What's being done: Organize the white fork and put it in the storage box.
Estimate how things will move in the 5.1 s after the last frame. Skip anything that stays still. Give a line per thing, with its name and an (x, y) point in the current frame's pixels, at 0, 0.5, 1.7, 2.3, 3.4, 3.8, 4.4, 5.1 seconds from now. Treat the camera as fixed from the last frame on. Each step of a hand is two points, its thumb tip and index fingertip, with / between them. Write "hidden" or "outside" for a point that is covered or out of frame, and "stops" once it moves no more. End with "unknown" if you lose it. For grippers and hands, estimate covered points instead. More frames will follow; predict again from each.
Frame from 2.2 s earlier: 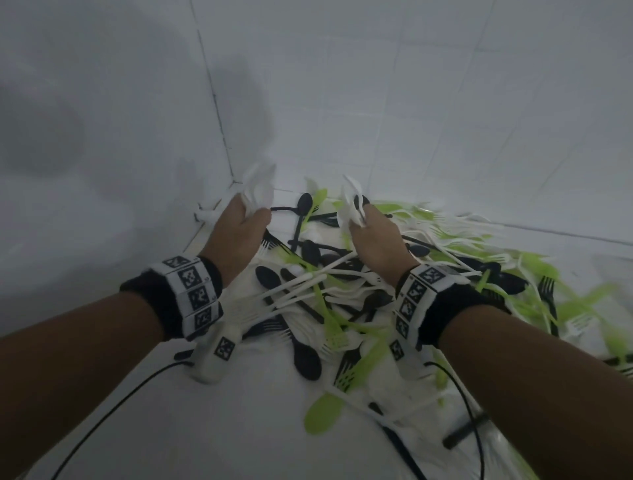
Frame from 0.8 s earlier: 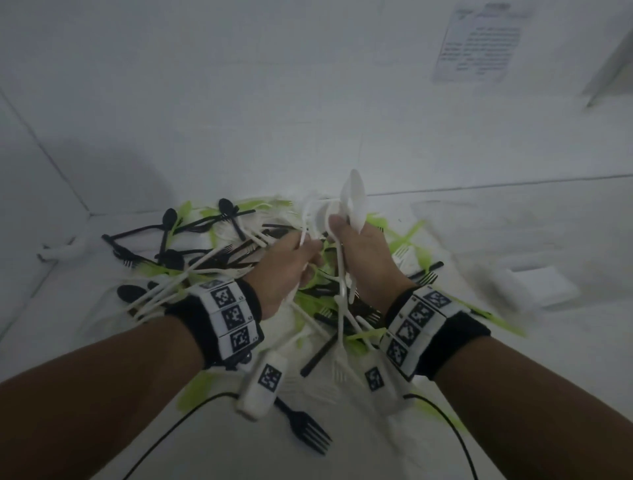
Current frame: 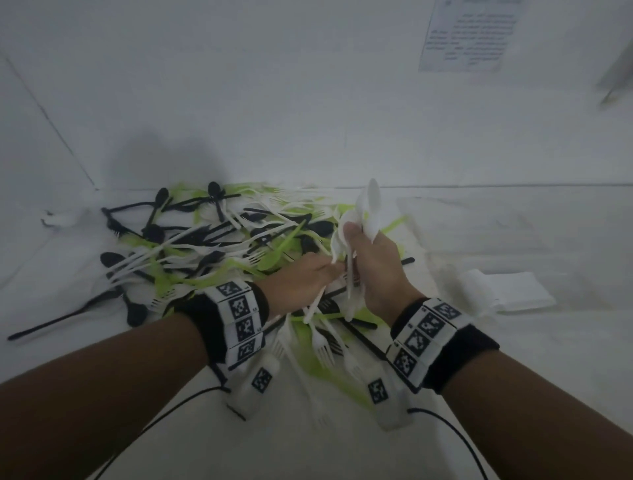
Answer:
bunch of white plastic spoons: (364, 220) (336, 222) (290, 224) (305, 218) (315, 236) (297, 267) (279, 214) (413, 243)
bunch of white plastic spoons: (331, 262) (291, 276) (278, 270) (279, 260) (285, 271) hidden hidden hidden
left hand: (346, 256)/(336, 281) (308, 244)/(298, 246) (291, 221)/(286, 219) (284, 217)/(283, 206) (303, 203)/(297, 209) (301, 208)/(297, 209) (282, 209)/(287, 203) (419, 244)/(420, 236)
right hand: (350, 225)/(340, 231) (308, 227)/(303, 234) (285, 231)/(273, 241) (300, 222)/(282, 225) (315, 218)/(298, 228) (289, 225)/(283, 208) (299, 237)/(295, 258) (426, 253)/(431, 251)

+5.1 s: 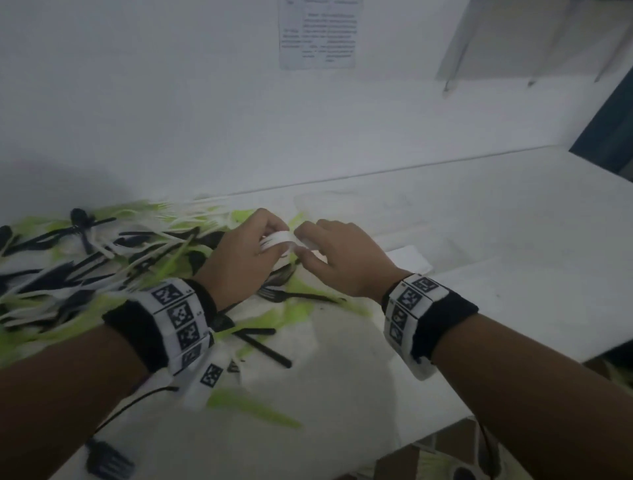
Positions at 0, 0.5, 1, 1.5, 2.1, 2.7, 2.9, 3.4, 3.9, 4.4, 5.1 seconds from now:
bunch of white plastic spoons: (284, 241) (400, 250) (404, 269) (396, 289) hidden hidden hidden hidden hidden hidden hidden
left hand: (289, 241)/(287, 233) (392, 288)/(380, 235) (378, 288)/(374, 237) (388, 285)/(374, 237) (382, 296)/(375, 235) (377, 293)/(376, 235) (388, 294)/(378, 234) (277, 248)/(253, 233) (65, 315)/(39, 306) outside outside
right hand: (297, 249)/(305, 246) (414, 252)/(417, 253) (415, 268)/(409, 266) (408, 279)/(407, 274) (392, 286)/(400, 280) (411, 276)/(414, 279) (412, 275)/(412, 278) (315, 219)/(311, 208) (86, 280)/(139, 273) (5, 284)/(65, 265) (25, 323)/(41, 314)

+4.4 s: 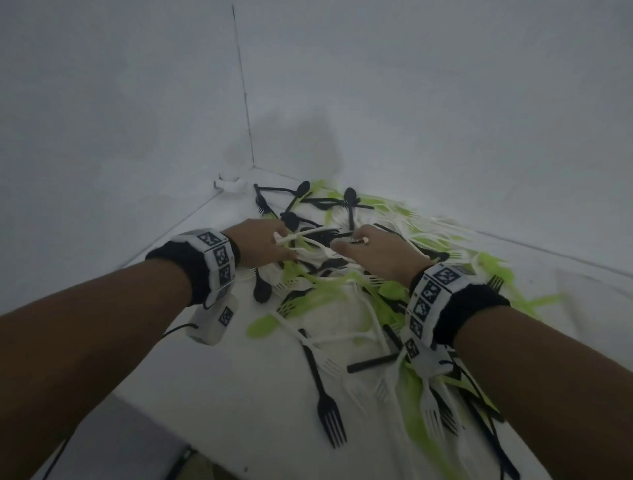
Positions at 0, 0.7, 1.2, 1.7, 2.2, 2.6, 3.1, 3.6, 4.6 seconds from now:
handful of white plastic cutlery: hidden hidden hidden hidden (318, 245) (308, 209) (262, 190) (228, 221) (268, 226)
few white plastic spoons: hidden hidden hidden hidden hidden (330, 238) (319, 196) (291, 223) (313, 204)
left hand: (297, 254)/(285, 238) (262, 260)/(268, 248) (268, 237)/(268, 231) (277, 241)/(268, 242) (304, 256)/(302, 247) (311, 219)/(306, 226) (262, 203)/(254, 209) (229, 239)/(216, 242) (253, 219)/(260, 221)
right hand: (332, 239)/(353, 238) (307, 263)/(313, 260) (323, 245)/(337, 243) (350, 244)/(354, 254) (355, 256)/(362, 248) (342, 255)/(336, 249) (319, 208)/(326, 217) (296, 235)/(307, 242) (320, 213)/(322, 222)

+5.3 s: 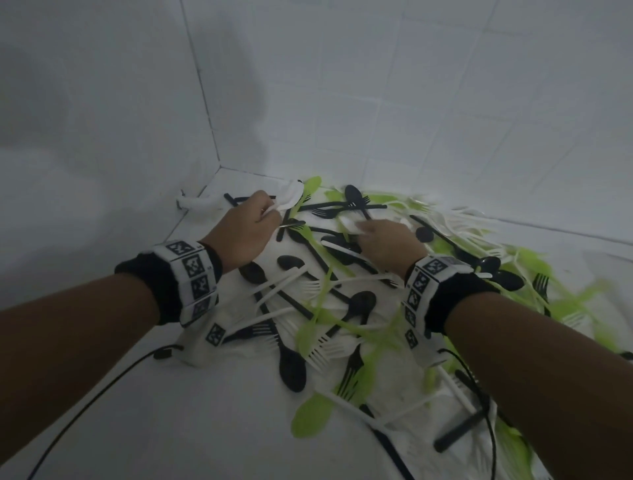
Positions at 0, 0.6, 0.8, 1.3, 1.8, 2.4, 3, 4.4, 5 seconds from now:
handful of white plastic cutlery: (283, 200) (280, 219) (278, 224) (249, 215) (246, 216) (306, 212) (422, 275) (405, 180) (340, 155)
few white plastic spoons: (350, 225) (327, 211) (316, 210) (305, 213) (296, 215) (441, 156) (477, 232) (450, 249) (443, 221)
left hand: (277, 209)/(272, 221) (276, 231)/(262, 241) (278, 242)/(265, 245) (255, 229)/(250, 238) (251, 228)/(246, 238) (305, 224)/(292, 238) (407, 270)/(423, 257) (403, 195)/(396, 198) (342, 153)/(340, 153)
right hand: (358, 234)/(353, 231) (335, 218)/(330, 221) (327, 216)/(323, 221) (317, 220)/(320, 221) (307, 223)/(313, 214) (424, 161)/(436, 169) (467, 243)/(492, 262) (443, 266)/(461, 269) (447, 233)/(451, 243)

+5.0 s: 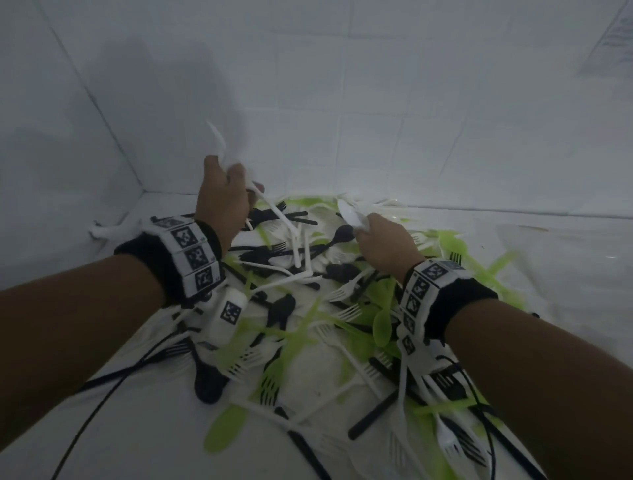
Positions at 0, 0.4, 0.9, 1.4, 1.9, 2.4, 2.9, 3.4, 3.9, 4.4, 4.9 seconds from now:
handful of white plastic cutlery: (233, 166) (252, 202) (259, 249) (249, 232) (309, 214) (337, 194) (327, 205) (297, 181) (333, 203) (329, 200) (314, 179)
few white plastic spoons: (353, 216) (337, 244) (324, 249) (333, 209) (379, 206) (390, 209) (369, 218) (378, 208) (379, 214) (378, 217) (376, 224)
left hand: (234, 164)/(234, 165) (261, 229)/(263, 221) (260, 270)/(260, 282) (259, 254)/(256, 261) (300, 222)/(287, 231) (317, 204)/(316, 198) (318, 212)/(301, 221) (297, 194)/(284, 205) (312, 208)/(320, 202) (309, 211)/(306, 207) (311, 196)/(299, 189)
right hand: (358, 227)/(365, 236) (348, 260)/(357, 260) (326, 267)/(343, 262) (327, 223)/(337, 232) (378, 216)/(387, 222) (391, 215)/(393, 226) (375, 231)/(384, 244) (381, 222)/(382, 230) (379, 225)/(380, 229) (380, 229)/(382, 232) (374, 236)/(383, 248)

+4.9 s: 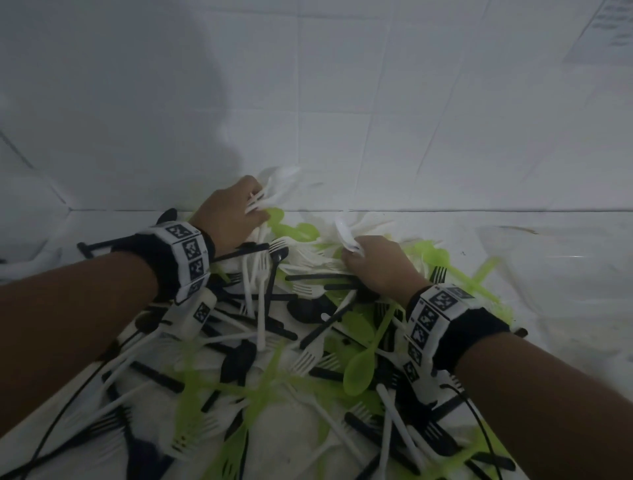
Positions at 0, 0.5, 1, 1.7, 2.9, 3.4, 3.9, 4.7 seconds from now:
handful of white plastic cutlery: (272, 190) (232, 184) (194, 219) (201, 245) (202, 234) (253, 268) (291, 285) (284, 276)
few white plastic spoons: (348, 238) (331, 232) (329, 228) (324, 214) (319, 209) (374, 284) (420, 274) (429, 262)
left hand: (270, 210)/(255, 203) (242, 204)/(202, 218) (207, 234)/(191, 257) (199, 265)/(192, 286) (207, 262)/(204, 271) (261, 283)/(227, 304) (294, 307)/(274, 322) (292, 293)/(267, 316)
right hand: (347, 251)/(357, 265) (320, 250)/(334, 257) (331, 241)/(332, 240) (325, 225)/(330, 234) (298, 221)/(327, 239) (367, 299)/(391, 309) (416, 293)/(424, 292) (418, 279)/(435, 290)

